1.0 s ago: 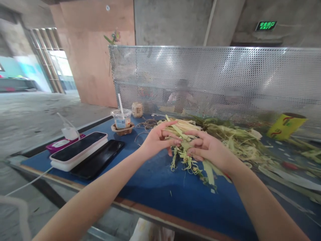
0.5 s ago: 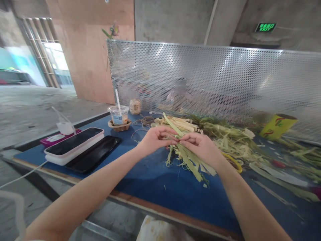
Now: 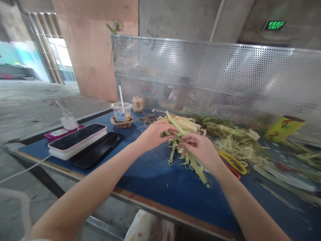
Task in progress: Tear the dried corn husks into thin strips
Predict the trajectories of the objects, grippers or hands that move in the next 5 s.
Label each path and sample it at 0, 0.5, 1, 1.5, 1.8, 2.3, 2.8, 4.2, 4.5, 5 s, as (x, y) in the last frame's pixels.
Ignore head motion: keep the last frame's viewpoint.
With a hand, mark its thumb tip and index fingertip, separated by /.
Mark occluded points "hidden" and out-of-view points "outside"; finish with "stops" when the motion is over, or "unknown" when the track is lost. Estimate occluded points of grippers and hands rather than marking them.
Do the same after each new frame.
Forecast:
pale green corn husk: (193, 159) (187, 156) (187, 160) (190, 165) (192, 166) (192, 160) (183, 159) (180, 158) (180, 157) (179, 162)
left hand: (175, 137)/(179, 131) (173, 141)/(174, 140) (175, 142)/(173, 145) (177, 148)/(176, 151) (173, 147)/(173, 153) (178, 144)/(178, 148) (177, 141)/(177, 144) (178, 140)/(178, 135) (179, 140)/(182, 138) (178, 143)/(185, 137)
right hand: (181, 144)/(181, 141) (182, 143)/(179, 143) (181, 144)/(177, 145) (190, 146)/(190, 154) (189, 144)/(192, 154) (186, 140)/(186, 145) (183, 143)/(186, 136) (186, 139)/(187, 142) (187, 139)/(187, 143) (185, 144)/(184, 148)

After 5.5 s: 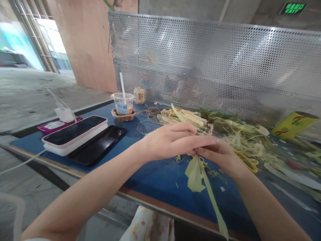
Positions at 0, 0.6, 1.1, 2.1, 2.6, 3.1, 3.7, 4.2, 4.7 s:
pale green corn husk: (196, 171) (192, 164) (182, 169) (191, 158) (198, 161) (198, 162) (200, 165) (202, 165) (199, 163)
left hand: (195, 149)/(215, 143) (194, 144)/(206, 116) (199, 147)/(219, 143) (193, 139)/(208, 123) (192, 136)/(206, 125) (193, 141)/(206, 127) (202, 144)/(206, 108) (198, 139)/(207, 98) (192, 139)/(217, 130)
right hand: (196, 148)/(194, 153) (196, 143)/(198, 151) (199, 136)/(198, 140) (199, 139)/(200, 139) (200, 140)/(197, 140) (206, 144)/(203, 145) (208, 150)/(208, 160) (204, 150)/(206, 158) (204, 147)/(201, 148)

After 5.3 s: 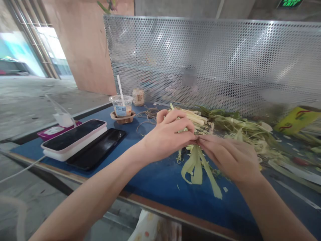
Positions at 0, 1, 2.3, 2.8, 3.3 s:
pale green corn husk: (196, 162) (213, 163) (212, 147) (213, 148) (203, 166)
left hand: (195, 139)/(192, 141) (190, 140)/(190, 147) (190, 136)/(189, 139) (193, 149)/(193, 153) (196, 147)/(190, 152)
right hand: (204, 146)/(201, 144) (211, 138)/(206, 142) (204, 139)/(205, 136) (208, 141)/(201, 132) (200, 149)/(200, 150)

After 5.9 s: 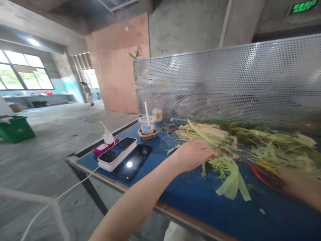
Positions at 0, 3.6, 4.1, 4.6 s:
pale green corn husk: (231, 177) hidden (217, 166) (217, 166)
red and yellow handled scissors: (265, 173) (266, 193) (290, 168) hidden
left hand: (212, 157)/(213, 157) outside/(320, 156) (225, 134)/(228, 123) (195, 158)/(203, 153)
right hand: (285, 179)/(277, 184) (246, 179)/(242, 167) (278, 166)/(283, 171) unknown

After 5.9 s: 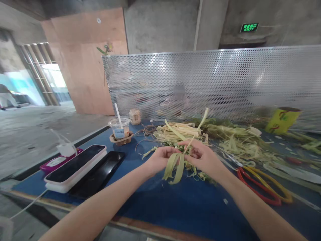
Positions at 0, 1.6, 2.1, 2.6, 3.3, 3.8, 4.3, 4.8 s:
pale green corn husk: (180, 159) (184, 152) (187, 150) (184, 148) (185, 146) (192, 153) (193, 147) (196, 146)
left hand: (184, 160)/(181, 156) (110, 208)/(89, 187) (108, 188)/(98, 173) (118, 214)/(121, 192) (184, 148)/(186, 149) (190, 171)/(191, 171) (171, 147)/(171, 157) (168, 135)/(180, 143)
right hand: (183, 155)/(180, 148) (186, 151)/(189, 152) (190, 147)/(193, 149) (187, 152)/(191, 154) (190, 145)/(192, 148) (195, 143)/(196, 142) (195, 146)/(195, 148) (196, 147)/(195, 157)

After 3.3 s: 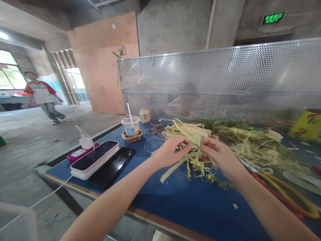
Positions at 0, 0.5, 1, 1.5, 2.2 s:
pale green corn husk: (193, 146) (200, 153) (201, 146) (205, 146) (213, 150)
left hand: (192, 147)/(194, 148) (197, 169)/(199, 170) (180, 145)/(179, 154) (176, 134)/(188, 143) (188, 147)/(199, 168)
right hand: (198, 145)/(201, 148) (204, 143)/(204, 142) (203, 146)/(203, 148) (204, 147)/(203, 157) (204, 143)/(204, 147)

